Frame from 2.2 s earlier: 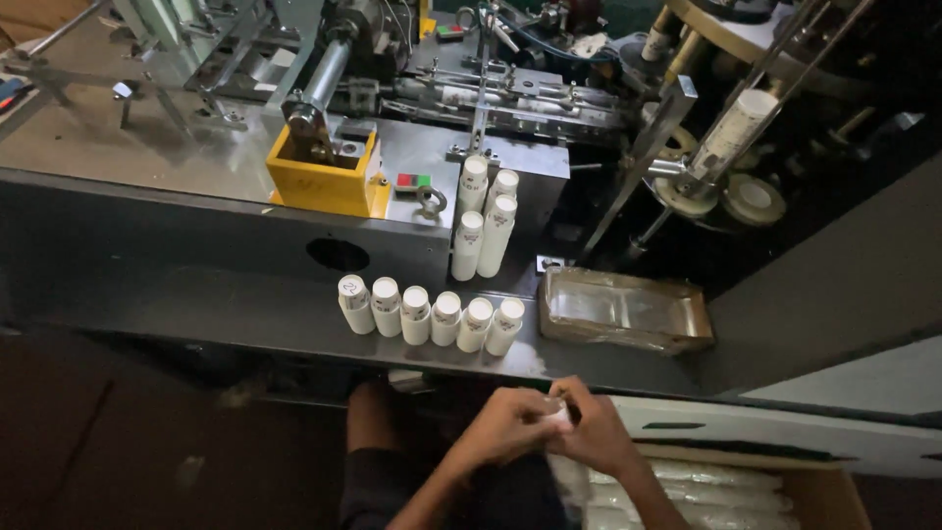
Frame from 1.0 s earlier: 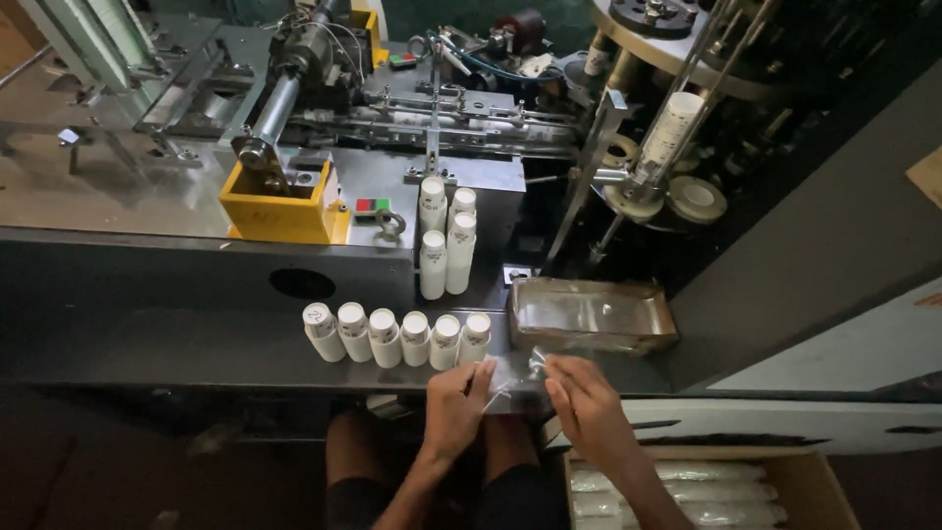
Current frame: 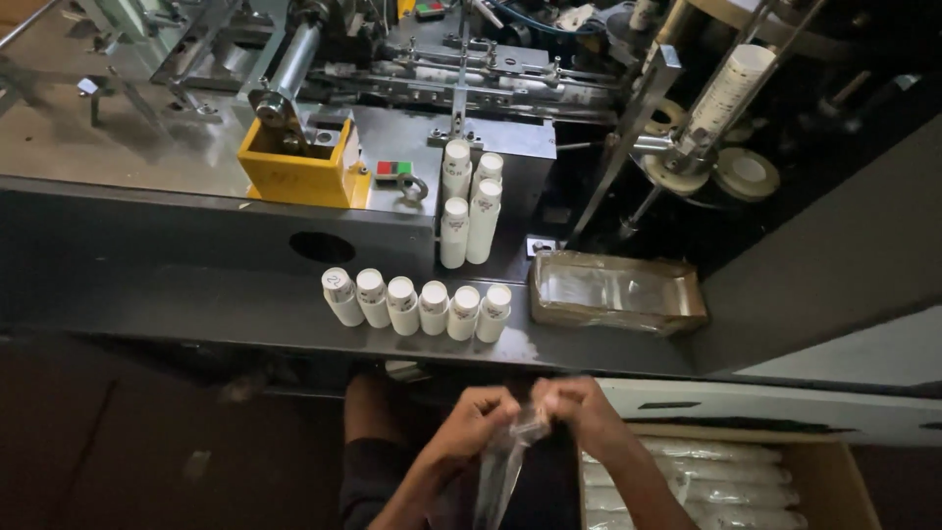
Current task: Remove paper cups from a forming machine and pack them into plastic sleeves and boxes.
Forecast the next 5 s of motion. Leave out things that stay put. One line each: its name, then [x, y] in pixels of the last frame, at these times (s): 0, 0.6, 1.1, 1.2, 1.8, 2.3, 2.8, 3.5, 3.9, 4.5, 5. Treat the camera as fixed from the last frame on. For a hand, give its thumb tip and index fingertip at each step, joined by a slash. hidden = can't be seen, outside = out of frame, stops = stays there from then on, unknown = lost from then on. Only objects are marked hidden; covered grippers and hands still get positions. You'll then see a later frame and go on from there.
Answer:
short stack of white paper cups: [493, 314] [513, 342] [565, 391] [570, 437] [664, 472] hidden hidden hidden hidden hidden hidden
short stack of white paper cups: [464, 314] [464, 314] [464, 314] [464, 314] [464, 314] [464, 314] [464, 314] [464, 314] [464, 314] [492, 334] [511, 435]
clear plastic sleeve: [508, 456] [514, 333] [567, 389] [572, 434] [664, 471] hidden hidden hidden hidden hidden hidden
clear plastic sleeve: hidden hidden hidden hidden hidden [591, 280] [540, 343] [475, 435] [502, 354] [495, 324] [517, 416]
left hand: [515, 404]/[506, 421] [490, 345]/[483, 349] [502, 348]/[533, 363] [527, 367]/[542, 383] [537, 399]/[533, 379] [542, 403]/[541, 386] [528, 332]/[522, 341] [502, 361]/[488, 372] [474, 332]/[483, 339] [470, 347]/[468, 349] [499, 356]/[496, 357]
right hand: [544, 401]/[537, 418] [526, 340]/[521, 343] [517, 352]/[516, 338] [528, 353]/[522, 350] [632, 442]/[620, 427] [603, 278]/[604, 285] [569, 352]/[557, 335] [494, 423]/[485, 419] [523, 350]/[527, 329] [503, 335]/[501, 330] [511, 394]/[504, 374]

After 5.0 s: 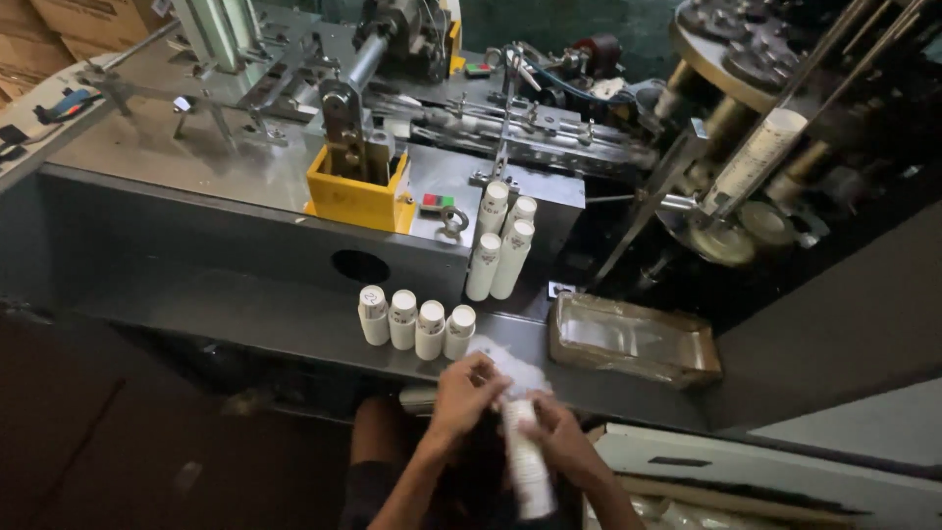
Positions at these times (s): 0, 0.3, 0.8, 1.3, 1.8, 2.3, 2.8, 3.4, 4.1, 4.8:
short stack of white paper cups: [527, 459] [570, 499] hidden hidden hidden hidden hidden hidden hidden hidden
short stack of white paper cups: [459, 331] [459, 331] [459, 331] [459, 331] [459, 331] [459, 331] [459, 331] [532, 417] [661, 526] outside
clear plastic sleeve: [525, 449] [569, 502] hidden hidden hidden hidden hidden hidden hidden hidden
clear plastic sleeve: hidden hidden [576, 316] [516, 382] [510, 426] [506, 469] [473, 321] [548, 414] [665, 528] outside
left hand: [513, 386]/[509, 388] [555, 449]/[536, 446] [537, 420]/[534, 401] [532, 380]/[510, 335] [478, 385]/[476, 411] [497, 430]/[491, 443] [451, 323]/[446, 327] [484, 365]/[510, 374] [535, 461]/[534, 443] [516, 438]/[513, 419]
right hand: [521, 427]/[515, 406] [541, 467]/[547, 432] [591, 308]/[595, 311] [565, 375]/[556, 368] [557, 400]/[558, 387] [526, 431]/[524, 449] [483, 306]/[475, 306] [481, 369]/[480, 360] [649, 498]/[643, 463] [619, 314]/[609, 318]

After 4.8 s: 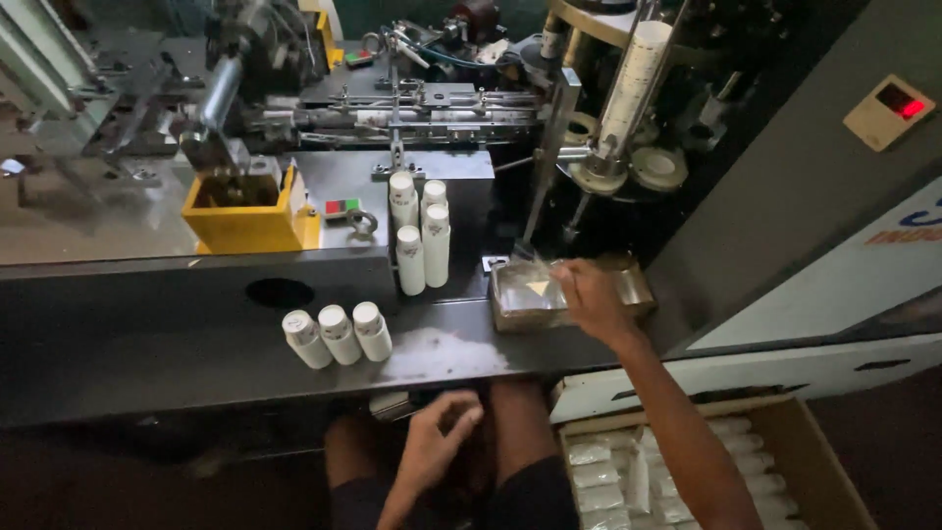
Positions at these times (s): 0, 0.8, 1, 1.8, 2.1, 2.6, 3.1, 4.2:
short stack of white paper cups: [372, 331] [372, 331] [372, 331] [372, 331] [409, 331] [478, 428] [623, 438] hidden
clear plastic sleeve: [536, 277] [476, 355] [462, 374] [370, 310] [409, 324] [480, 429] [623, 439] hidden
right hand: [560, 274]/[551, 279] [558, 357]/[556, 344] [501, 384]/[488, 371] [391, 281]/[383, 285] [426, 333]/[417, 329] [454, 343]/[437, 356] [580, 428]/[569, 415] [501, 378]/[502, 349]

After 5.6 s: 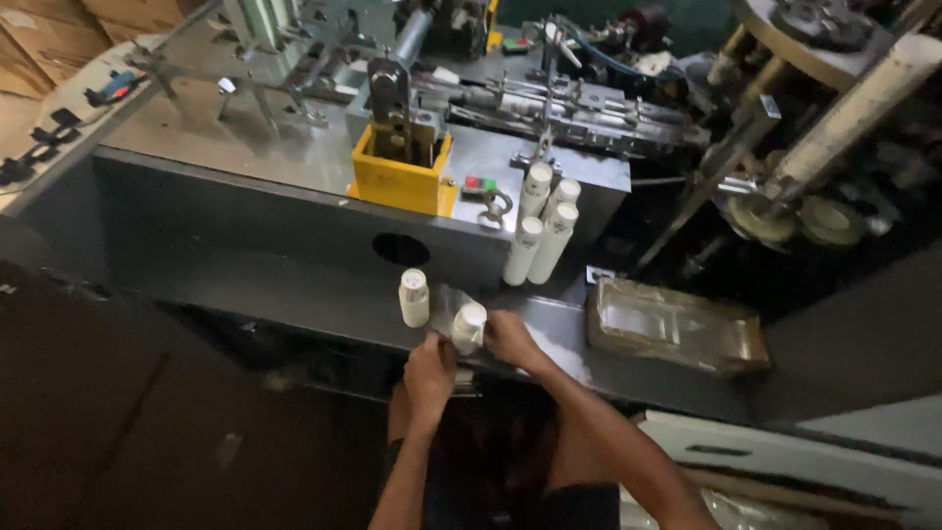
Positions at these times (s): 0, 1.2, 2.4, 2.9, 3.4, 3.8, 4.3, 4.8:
short stack of white paper cups: [468, 327] outside hidden hidden hidden hidden hidden hidden
clear plastic sleeve: [459, 318] outside hidden hidden hidden hidden hidden hidden
sleeved stack of paper cups: hidden outside outside [684, 507] [681, 512] [730, 521] [721, 510] hidden
left hand: [446, 346]/[434, 333] outside/[613, 517] outside/[594, 515] [592, 529]/[596, 516] [601, 527]/[602, 514] outside/[604, 523] [600, 513]/[604, 505] [605, 517]/[606, 504]
right hand: [481, 333]/[481, 328] outside outside/[716, 525] [692, 523]/[733, 507] [656, 513]/outside [712, 501]/outside [692, 479]/[727, 508] [651, 496]/[668, 476]

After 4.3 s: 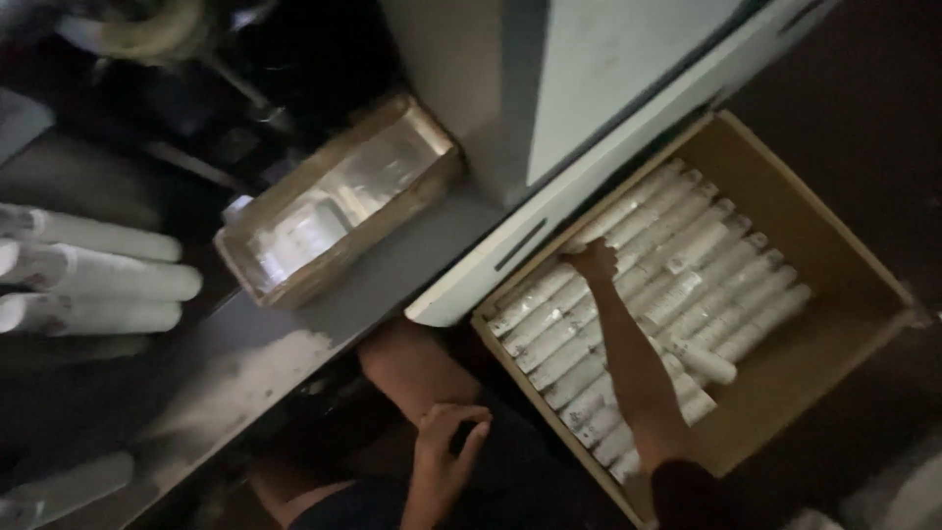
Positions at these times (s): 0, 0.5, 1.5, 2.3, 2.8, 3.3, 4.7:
sleeved stack of paper cups: [706, 362] [706, 362] [706, 362] [751, 355] [746, 383] stops
right hand: [553, 250]/[590, 240] [537, 300]/[534, 274] [579, 299]/[607, 281] [695, 361]/[727, 364] [669, 295]/[703, 313] [715, 268]/[748, 235] [668, 337]/[697, 318]

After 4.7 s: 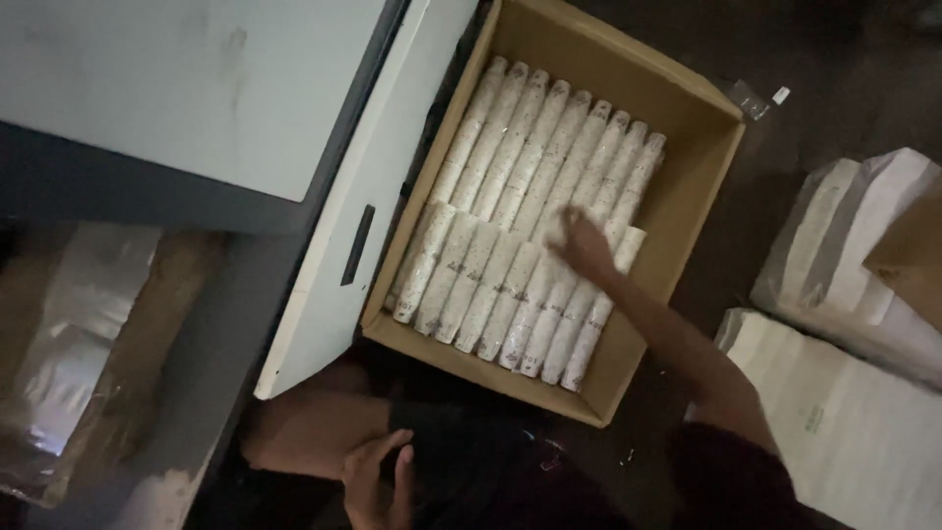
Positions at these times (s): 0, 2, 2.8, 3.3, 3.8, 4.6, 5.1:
left hand: [406, 448]/[401, 436] outside outside outside outside outside outside

